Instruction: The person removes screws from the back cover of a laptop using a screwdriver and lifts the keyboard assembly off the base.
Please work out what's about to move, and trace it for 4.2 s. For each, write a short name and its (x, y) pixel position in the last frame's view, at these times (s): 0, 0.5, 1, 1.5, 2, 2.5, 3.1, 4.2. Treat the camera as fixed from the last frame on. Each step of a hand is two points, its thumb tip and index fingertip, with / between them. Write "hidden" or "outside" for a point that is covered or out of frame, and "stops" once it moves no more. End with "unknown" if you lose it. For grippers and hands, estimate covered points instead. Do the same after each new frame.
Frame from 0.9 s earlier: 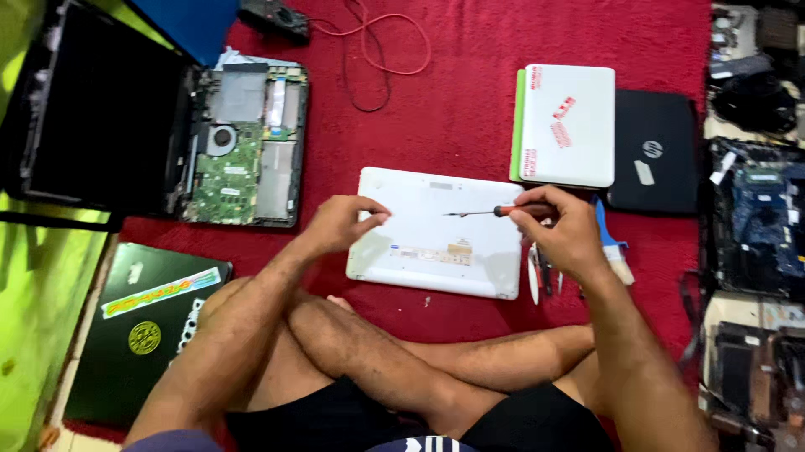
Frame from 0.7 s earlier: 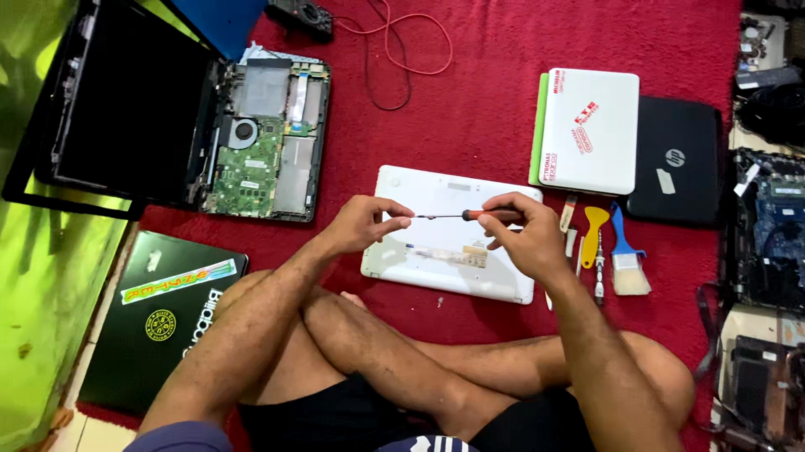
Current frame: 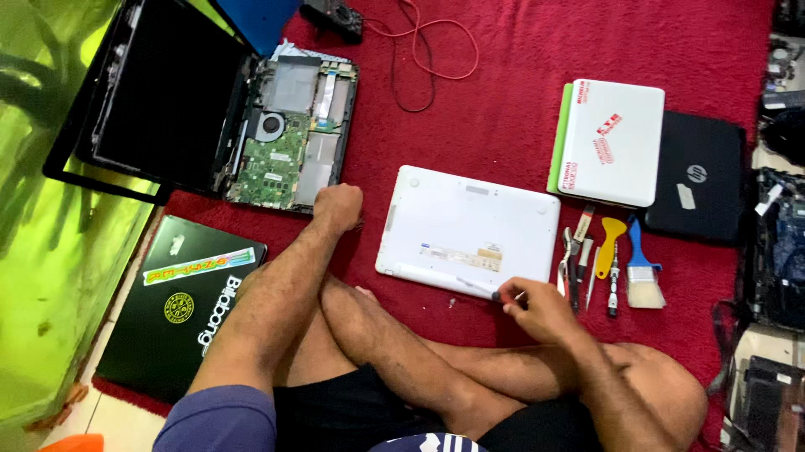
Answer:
white laptop: (469, 235) (469, 235) (469, 234) (474, 220) (487, 231) (485, 234) (474, 224) (450, 232)
red-handled screwdriver: (493, 295) (494, 310) (496, 315) (496, 315) (496, 315) (496, 315) hidden hidden
white keyboard assembly: hidden hidden hidden hidden hidden hidden (473, 265) (464, 280)
left hand: (354, 207)/(351, 210) (400, 207)/(393, 209) (415, 213)/(391, 206) (399, 174)/(393, 183) (416, 191)/(393, 172) (414, 233)/(372, 196) (386, 265)/(366, 236) (363, 262)/(372, 238)
right hand: (504, 305)/(498, 290) (508, 317)/(506, 316) (525, 277)/(550, 259) (508, 278)/(559, 247) (586, 249)/(592, 231) (578, 233)/(572, 220) (568, 154)/(559, 142) (373, 272)/(364, 263)

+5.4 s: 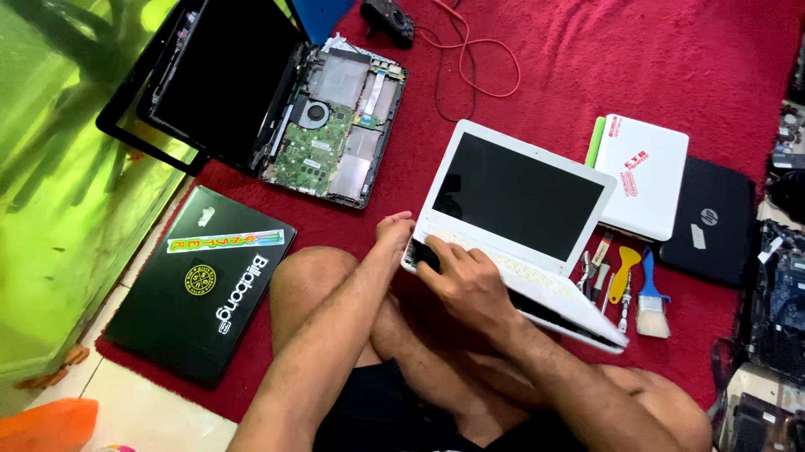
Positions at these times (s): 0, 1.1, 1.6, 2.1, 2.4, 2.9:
white keyboard assembly: (522, 286) (537, 243) (525, 217) (532, 222) (537, 220) (598, 175)
left hand: (417, 228)/(413, 212) (445, 206)/(439, 197) (449, 211)/(428, 196) (451, 228)/(427, 210) (448, 234)/(426, 215) (428, 247)/(438, 222)
right hand: (431, 258)/(422, 263) (526, 289)/(524, 276) (594, 238)/(611, 205) (611, 240)/(609, 232) (623, 237)/(618, 230) (690, 225)/(686, 225)

